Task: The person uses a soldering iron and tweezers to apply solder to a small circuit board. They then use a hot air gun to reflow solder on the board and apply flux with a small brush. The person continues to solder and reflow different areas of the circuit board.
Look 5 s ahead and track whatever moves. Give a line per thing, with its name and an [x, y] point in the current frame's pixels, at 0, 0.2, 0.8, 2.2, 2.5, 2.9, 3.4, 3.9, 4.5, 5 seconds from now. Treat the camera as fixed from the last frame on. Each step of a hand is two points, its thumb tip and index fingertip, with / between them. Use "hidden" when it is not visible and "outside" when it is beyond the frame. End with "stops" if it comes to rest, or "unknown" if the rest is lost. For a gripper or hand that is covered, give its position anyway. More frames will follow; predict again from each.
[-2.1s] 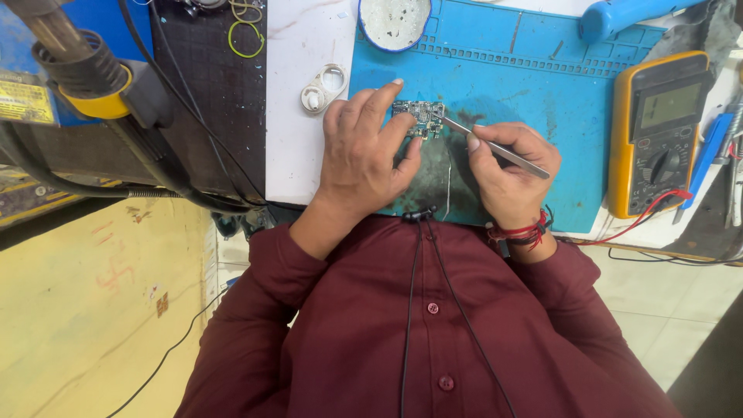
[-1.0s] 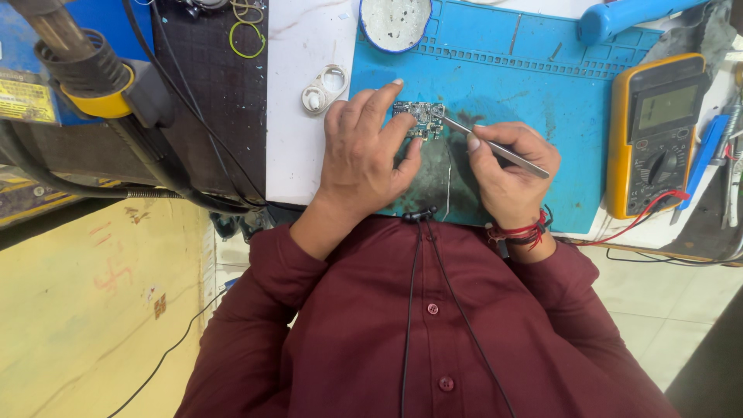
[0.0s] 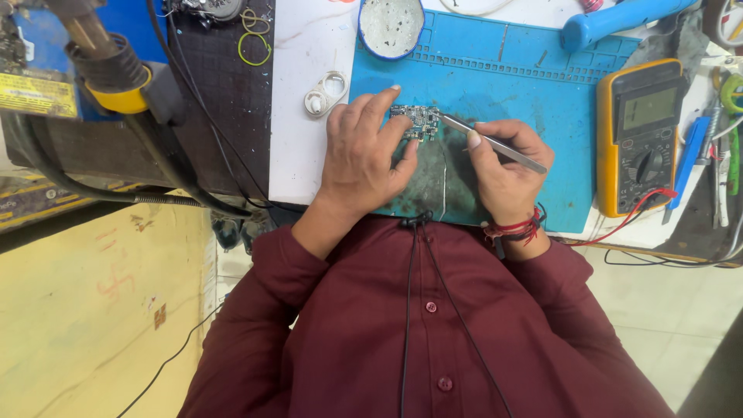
metal tweezers: [493, 144] [493, 130] [431, 91] [376, 127] [479, 125] [530, 80] [509, 130] [503, 161] stops
black and yellow hot air gun: [122, 98] [122, 98] [122, 98] [404, 120] [343, 73] [406, 59] [388, 76] stops
left hand: [413, 145]/[405, 123] [411, 143]/[406, 118] [209, 157]/[150, 151] [376, 184]/[330, 116] [307, 147]/[286, 97] outside outside/[357, 14] outside/[358, 35] outside/[370, 36] outside/[373, 37]
right hand: [474, 134]/[478, 130] [479, 123]/[483, 113] [410, 130]/[416, 86] [365, 161]/[358, 133] [455, 150]/[453, 115] [515, 74]/[519, 52] [488, 124]/[491, 114] [475, 149]/[486, 147] [479, 150]/[491, 149] [481, 146]/[494, 144]

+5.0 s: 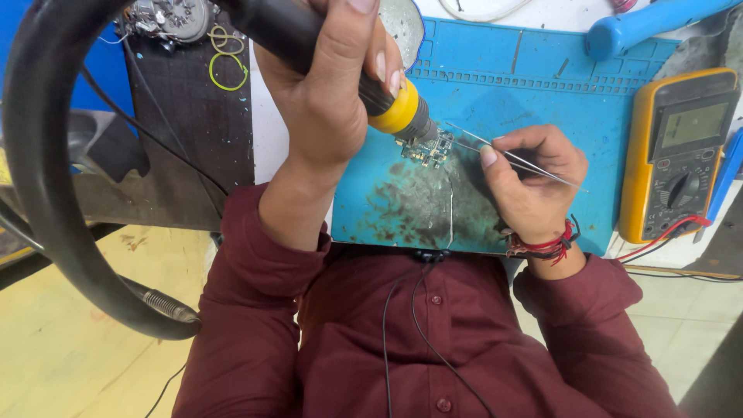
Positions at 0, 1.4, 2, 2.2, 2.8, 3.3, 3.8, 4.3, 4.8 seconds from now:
left hand: outside/[367, 47] outside/[379, 29] outside/[379, 33] outside/[379, 34] outside/[379, 37] outside/[380, 38] outside/[378, 33] [369, 0]/[373, 32] outside/[366, 33]

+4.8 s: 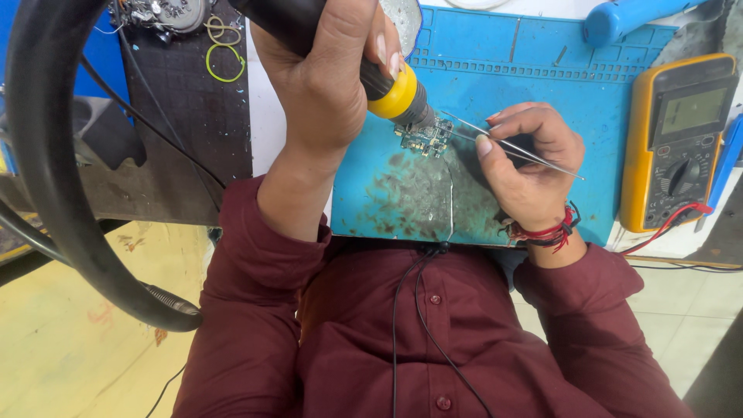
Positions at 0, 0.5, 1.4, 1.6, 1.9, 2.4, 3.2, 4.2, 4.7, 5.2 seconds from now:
metal tweezers: [512, 147] [515, 147] [520, 142] [520, 129] [531, 109] [527, 102] [527, 109] [480, 166] [309, 113] [290, 117]
black and yellow hot air gun: [388, 89] [389, 90] [386, 90] [384, 95] [309, 225] [26, 51] [64, 129] stops
left hand: outside/[363, 24] outside/[359, 25] outside/[362, 27] outside/[336, 33] [128, 284]/[175, 206] [44, 156]/[31, 86] [139, 195]/[141, 165] [433, 155]/[451, 124] [364, 107]/[352, 77] [344, 115]/[331, 93]
right hand: [485, 138]/[499, 139] [486, 138]/[500, 139] [492, 132]/[505, 132] [493, 120]/[508, 114] [508, 100]/[520, 95] [506, 91]/[517, 86] [505, 98]/[517, 93] [447, 151]/[463, 143] [457, 140]/[477, 126] [396, 134]/[401, 73]

